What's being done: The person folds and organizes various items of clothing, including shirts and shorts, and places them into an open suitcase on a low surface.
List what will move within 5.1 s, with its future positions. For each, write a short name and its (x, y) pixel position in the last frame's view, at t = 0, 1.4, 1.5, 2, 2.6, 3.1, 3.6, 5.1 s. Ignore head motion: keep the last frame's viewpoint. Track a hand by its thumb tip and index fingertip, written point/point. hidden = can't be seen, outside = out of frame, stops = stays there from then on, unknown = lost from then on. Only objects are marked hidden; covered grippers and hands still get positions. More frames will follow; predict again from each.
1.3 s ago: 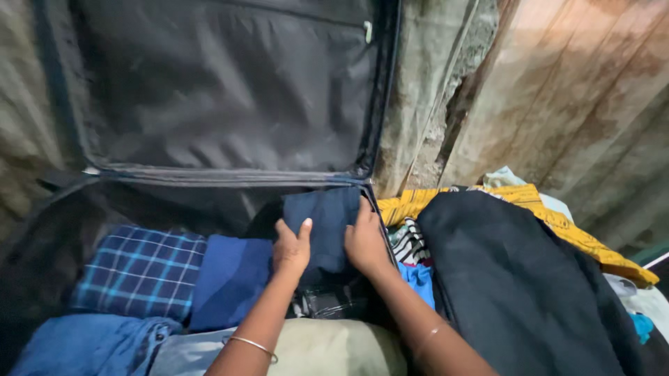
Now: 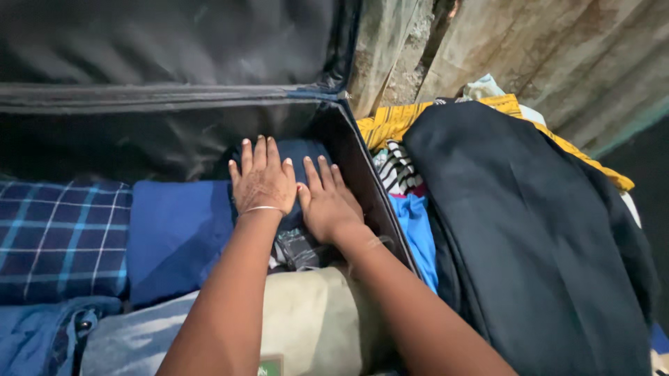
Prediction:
large charcoal garment: (528, 240) (553, 257) (558, 257) (547, 222) (535, 213) (524, 209) (553, 280) (553, 280)
light gray t-shirt: hidden (644, 198) (644, 198) (644, 198) (540, 198) (621, 185) outside (649, 203)
left hand: (289, 163)/(269, 137) (513, 206)/(481, 167) (516, 211)/(482, 171) (488, 167)/(439, 157) (579, 186)/(541, 135) (581, 198)/(578, 165) outside/(646, 75) (640, 102)/(535, 145)
right hand: (300, 187)/(310, 160) (509, 197)/(516, 154) (513, 200)/(538, 150) (553, 138)/(550, 136) (529, 184)/(535, 172) (606, 119)/(599, 135) outside outside

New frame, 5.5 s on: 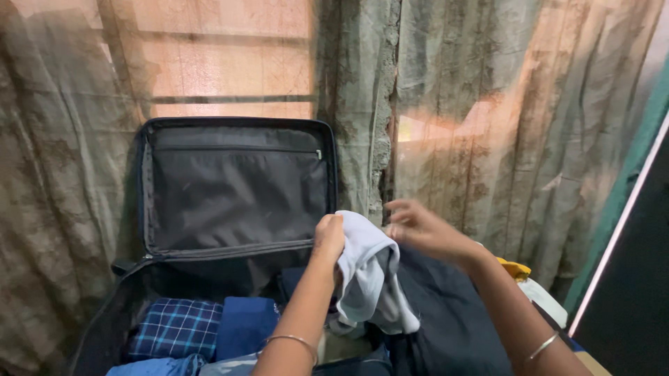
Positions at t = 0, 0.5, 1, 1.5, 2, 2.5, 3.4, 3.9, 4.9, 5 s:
light gray t-shirt: (368, 274) (429, 297) (494, 270) (490, 293) (456, 256) (402, 261) (406, 275) (361, 295) (425, 246) (427, 249)
left hand: (337, 216)/(345, 223) (400, 233)/(380, 209) (317, 230)/(323, 235) (413, 255)/(396, 238) (314, 203)/(307, 204) (230, 184)/(234, 190) (320, 264)/(313, 247) (248, 199)/(265, 214) (292, 205)/(276, 204) (296, 201)/(281, 201)
right hand: (394, 228)/(389, 205) (411, 210)/(404, 205) (512, 132)/(506, 144) (471, 164)/(473, 159) (496, 139)/(497, 141) (483, 133)/(468, 150) (465, 85)/(456, 98) (477, 132)/(470, 139) (537, 88)/(524, 104) (525, 101)/(513, 116)

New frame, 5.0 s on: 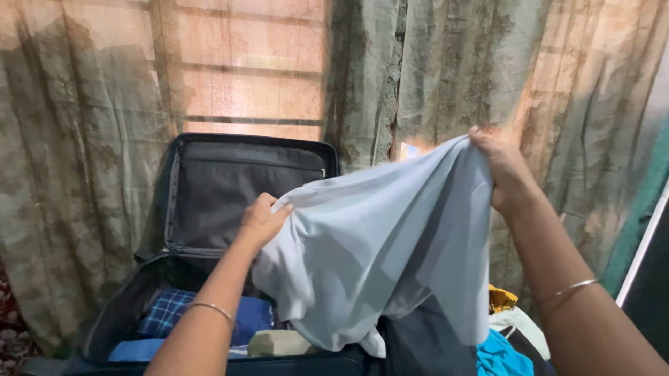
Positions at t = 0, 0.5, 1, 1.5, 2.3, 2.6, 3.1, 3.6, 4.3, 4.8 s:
light gray t-shirt: (376, 245) (383, 290) (376, 261) (367, 251) (323, 245) (305, 231) (292, 253) (268, 276) (285, 261) (309, 281)
left hand: (288, 207)/(277, 207) (366, 182)/(375, 200) (335, 171)/(338, 175) (339, 155)/(341, 163) (320, 168)/(313, 152) (261, 142)/(252, 138) (254, 156)/(245, 153) (215, 177)/(208, 184) (211, 219)/(195, 211) (299, 211)/(287, 197)
right hand: (474, 131)/(467, 144) (372, 202)/(371, 193) (419, 229)/(414, 212) (392, 221)/(395, 216) (334, 180)/(340, 170) (357, 244)/(353, 235) (321, 249)/(320, 253) (299, 244)/(294, 239) (308, 224)/(305, 219) (310, 195)/(302, 189)

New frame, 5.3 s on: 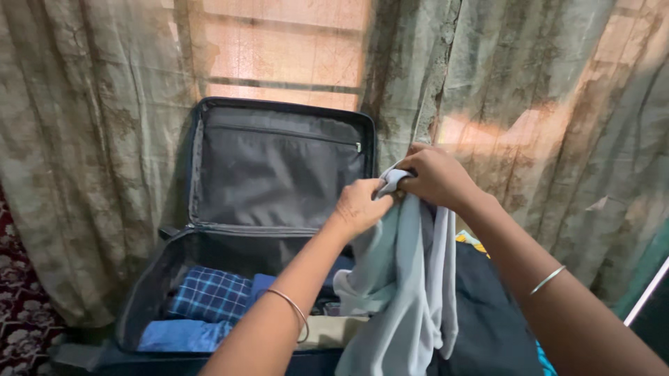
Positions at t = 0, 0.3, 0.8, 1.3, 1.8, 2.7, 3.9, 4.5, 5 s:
light gray t-shirt: (402, 277) (398, 264) (363, 200) (400, 237) (387, 267) (367, 266) (471, 236) (388, 218) (383, 234)
left hand: (395, 198)/(388, 192) (375, 175)/(377, 175) (301, 159)/(302, 162) (327, 220)/(316, 214) (345, 236)/(345, 228) (338, 236)/(342, 214) (433, 176)/(442, 191) (366, 122)/(368, 126) (329, 127)/(338, 136)
right hand: (403, 186)/(394, 171) (410, 213)/(414, 200) (450, 201)/(451, 195) (475, 209)/(475, 197) (433, 274)/(439, 269) (397, 218)/(394, 213) (487, 169)/(486, 161) (473, 120)/(461, 122) (424, 136)/(418, 145)

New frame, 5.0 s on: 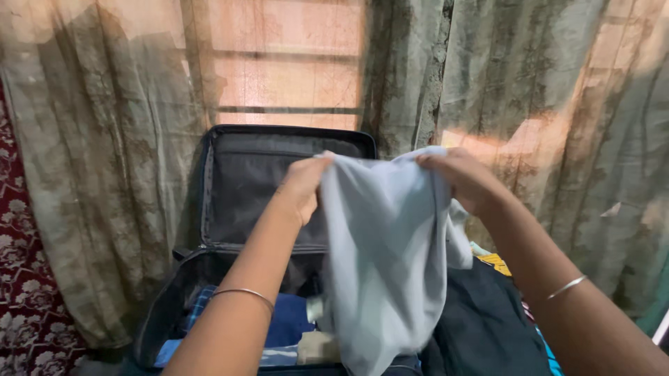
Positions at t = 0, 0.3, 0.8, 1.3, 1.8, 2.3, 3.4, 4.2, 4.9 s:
light gray t-shirt: (385, 251) (393, 256) (440, 258) (462, 264) (454, 257) (411, 261) (366, 256) (416, 263) (402, 232)
left hand: (329, 152)/(338, 160) (345, 169)/(349, 172) (406, 168)/(397, 146) (432, 174)/(434, 150) (400, 175)/(386, 165) (344, 159)/(336, 157) (339, 153)/(331, 164) (385, 168)/(404, 186) (380, 224)/(386, 206)
right hand: (418, 157)/(414, 165) (435, 174)/(431, 170) (519, 167)/(509, 167) (536, 195)/(554, 162) (521, 182)/(537, 174) (474, 181)/(466, 173) (384, 179)/(377, 181) (434, 219)/(423, 215) (415, 208)/(410, 203)

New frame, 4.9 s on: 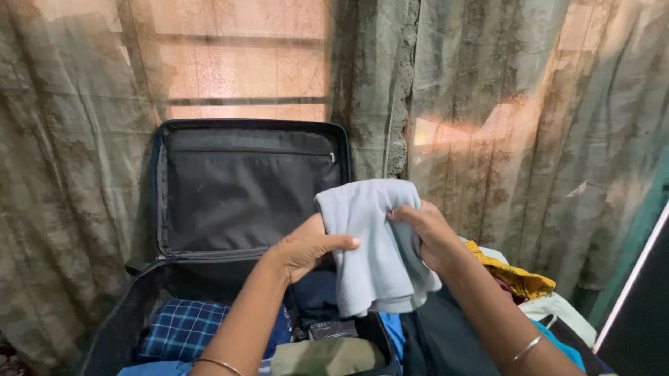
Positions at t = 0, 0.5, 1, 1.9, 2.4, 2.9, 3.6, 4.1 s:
light gray t-shirt: (376, 245) (333, 236) (366, 232) (418, 234) (436, 245) (433, 222) (337, 242) (268, 290)
left hand: (352, 239)/(358, 216) (305, 201)/(307, 184) (354, 217)/(327, 191) (381, 199)/(395, 208) (403, 208)/(417, 213) (423, 220)/(405, 216) (335, 248)/(302, 226) (247, 294)/(237, 279)
right hand: (391, 217)/(385, 210) (369, 200)/(372, 177) (368, 195)/(374, 175) (389, 244)/(383, 217) (462, 200)/(449, 199) (444, 197)/(434, 200) (362, 230)/(362, 240) (288, 302)/(296, 279)

